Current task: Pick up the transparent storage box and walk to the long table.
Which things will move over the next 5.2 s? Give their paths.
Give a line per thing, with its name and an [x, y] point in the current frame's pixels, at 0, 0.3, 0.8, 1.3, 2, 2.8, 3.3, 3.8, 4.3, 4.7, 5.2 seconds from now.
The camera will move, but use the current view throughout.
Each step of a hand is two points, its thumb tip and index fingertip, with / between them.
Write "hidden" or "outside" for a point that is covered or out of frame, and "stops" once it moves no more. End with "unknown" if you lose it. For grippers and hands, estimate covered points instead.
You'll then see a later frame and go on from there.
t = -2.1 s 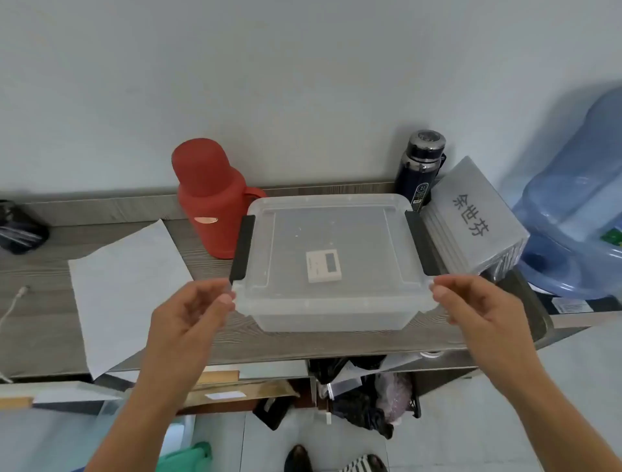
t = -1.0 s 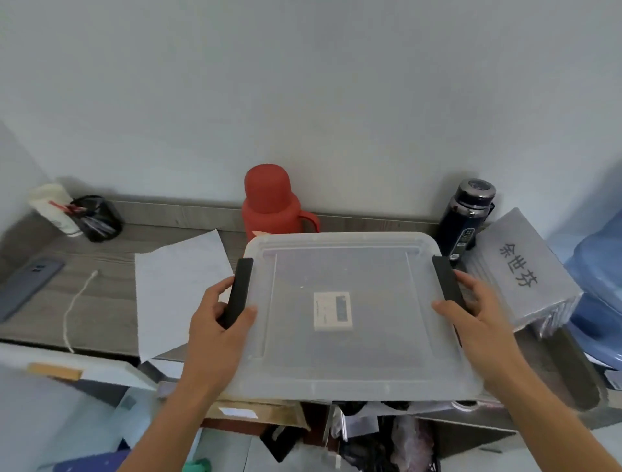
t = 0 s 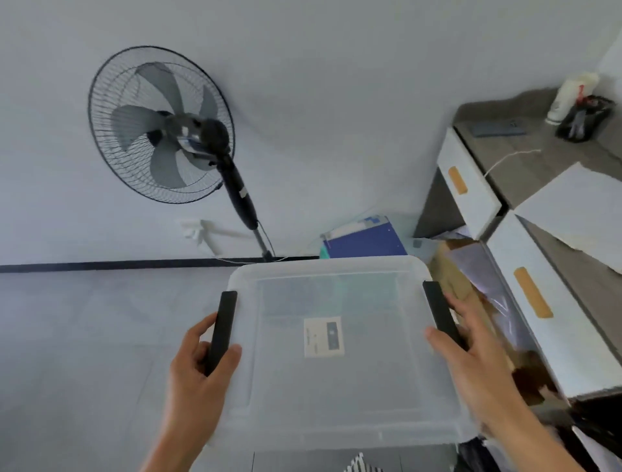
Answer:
transparent storage box with black latches: [336, 352] [171, 389] [44, 328] outside outside outside outside outside outside outside outside
transparent box lid: [336, 346] [166, 384] [36, 324] outside outside outside outside outside outside outside outside
white electronic timer: [324, 337] [155, 380] [28, 325] outside outside outside outside outside outside outside outside
left hand: [239, 348]/[231, 315] [57, 421]/[43, 390] outside outside outside outside outside outside outside outside outside
right hand: [425, 330]/[436, 295] [253, 335]/[264, 303] [107, 271]/[109, 252] outside outside outside outside outside outside outside outside

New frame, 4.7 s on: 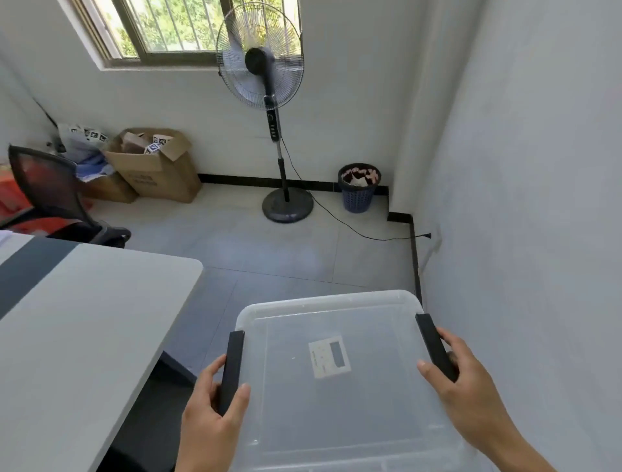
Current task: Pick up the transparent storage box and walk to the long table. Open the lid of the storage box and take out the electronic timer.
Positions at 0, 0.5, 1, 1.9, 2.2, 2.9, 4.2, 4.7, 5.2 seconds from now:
transparent storage box with black latches: [340, 387] [286, 236] [224, 188] [86, 218] [65, 246] [82, 271] stops
transparent box lid: [340, 381] [284, 231] [220, 180] [74, 208] [55, 242] [74, 272] outside [5, 393] outside
white electronic timer: [329, 357] [278, 225] [217, 183] [66, 223] [47, 258] [63, 291] [63, 298] stops
left hand: [251, 388]/[236, 355] [223, 228]/[213, 216] [174, 186]/[164, 168] [46, 229]/[19, 232] [41, 249]/[18, 261] [90, 259]/[86, 275] [40, 278]/[42, 295] [78, 278]/[74, 299] [85, 282]/[80, 301]
right hand: [417, 362]/[424, 330] [324, 206]/[329, 187] [249, 156]/[249, 143] [74, 169]/[60, 166] [30, 202]/[12, 206] [14, 246]/outside outside outside [34, 270]/[32, 281]

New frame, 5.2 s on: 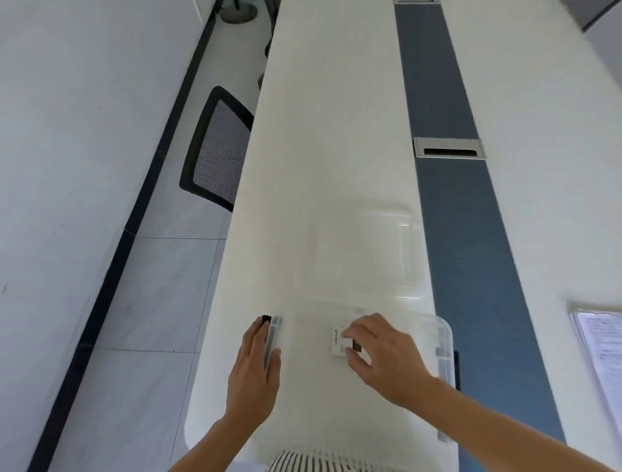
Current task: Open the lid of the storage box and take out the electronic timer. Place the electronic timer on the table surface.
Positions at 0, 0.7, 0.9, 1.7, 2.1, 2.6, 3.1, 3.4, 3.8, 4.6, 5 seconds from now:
white electronic timer: [346, 342] [345, 354] [346, 337] [379, 371] [382, 379] [379, 378] [392, 363] [424, 397] [515, 354] [505, 267] [514, 267]
left hand: [276, 347]/[267, 317] [300, 348]/[301, 329] [310, 358]/[312, 333] outside/[343, 370] outside/[355, 388] outside/[354, 374] [330, 413]/[347, 388] [397, 394]/[411, 394] [460, 310]/[463, 301] [389, 310]/[366, 313] [350, 297]/[343, 290]
right hand: [348, 347]/[342, 331] [349, 398]/[328, 334] [353, 392]/[346, 322] outside/[385, 400] outside/[370, 423] outside/[386, 433] outside/[440, 421] outside/[502, 452] [558, 403]/[575, 330] [502, 264]/[537, 263] [500, 249]/[506, 241]

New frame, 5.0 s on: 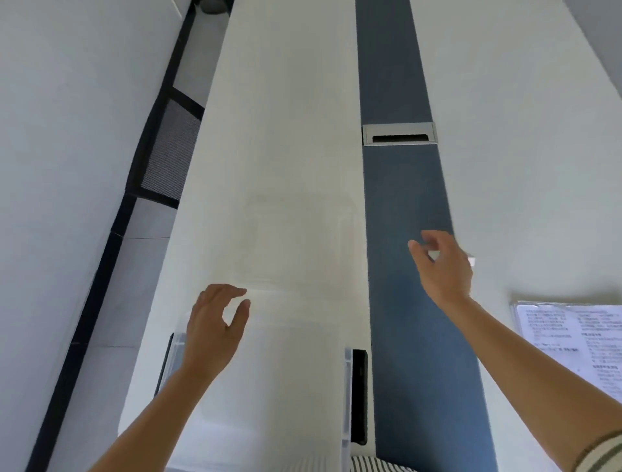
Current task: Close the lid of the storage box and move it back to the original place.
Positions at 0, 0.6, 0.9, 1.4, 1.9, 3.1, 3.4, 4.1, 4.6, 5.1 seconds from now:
transparent storage box with black latches: [260, 394] [260, 394] [260, 394] [260, 394] [260, 394] [258, 391] [260, 389] [193, 433] outside outside
transparent box lid: [299, 245] [304, 265] [303, 266] [271, 266] [259, 384] [265, 373] [267, 371] [213, 402] outside outside
left hand: [247, 301]/[245, 293] [174, 373]/[161, 359] [174, 376]/[162, 358] [157, 374]/[167, 358] [154, 393]/[157, 372] [168, 375]/[169, 365] [172, 373]/[171, 357] [65, 443]/[46, 401] outside outside
right hand: [413, 242]/[425, 232] [365, 269]/[371, 277] [365, 273]/[377, 280] [343, 288]/[339, 293] [330, 417]/[333, 415] [322, 390]/[353, 388] [325, 390]/[356, 382] [266, 425]/[289, 369] outside outside

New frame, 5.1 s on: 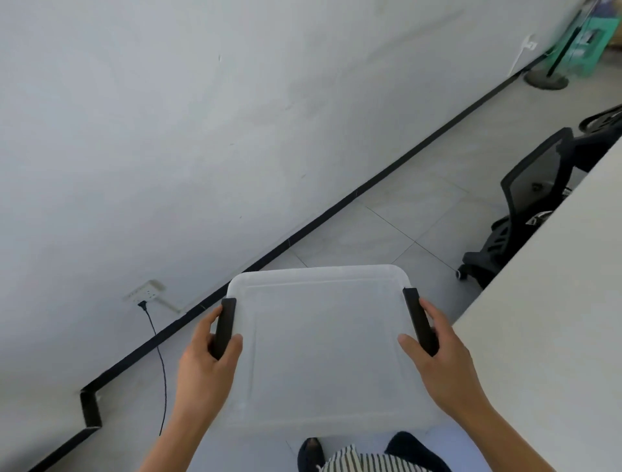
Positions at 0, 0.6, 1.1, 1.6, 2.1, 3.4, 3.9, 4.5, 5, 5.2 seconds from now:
transparent storage box with black latches: [323, 352] [365, 187] [404, 109] [462, 74] [509, 33] outside outside outside outside outside
transparent box lid: [322, 345] [368, 175] [407, 98] [467, 63] [514, 22] outside outside outside outside outside
left hand: [238, 336]/[229, 305] [312, 155]/[310, 136] [368, 82]/[368, 69] [440, 43]/[444, 36] [487, 9]/[488, 3] outside outside outside outside outside
right hand: [401, 335]/[415, 300] [423, 182]/[445, 168] [451, 104]/[469, 97] [505, 72]/[523, 73] [552, 27]/[566, 26] outside outside outside outside outside

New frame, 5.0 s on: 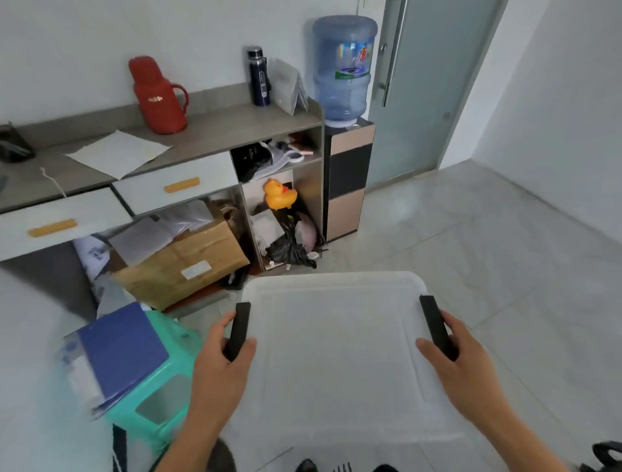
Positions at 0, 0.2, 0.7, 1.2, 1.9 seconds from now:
transparent storage box with black latches: [337, 362] [328, 284] [302, 169] [253, 112] [239, 93]
transparent box lid: [337, 354] [329, 279] [301, 167] [253, 109] [237, 90]
left hand: [254, 338]/[241, 311] [260, 265]/[248, 246] [253, 164]/[244, 153] [211, 108]/[202, 98] [203, 91]/[191, 85]
right hand: [419, 343]/[429, 314] [393, 271]/[401, 252] [342, 152]/[347, 143] [288, 98]/[291, 90] [264, 79]/[268, 73]

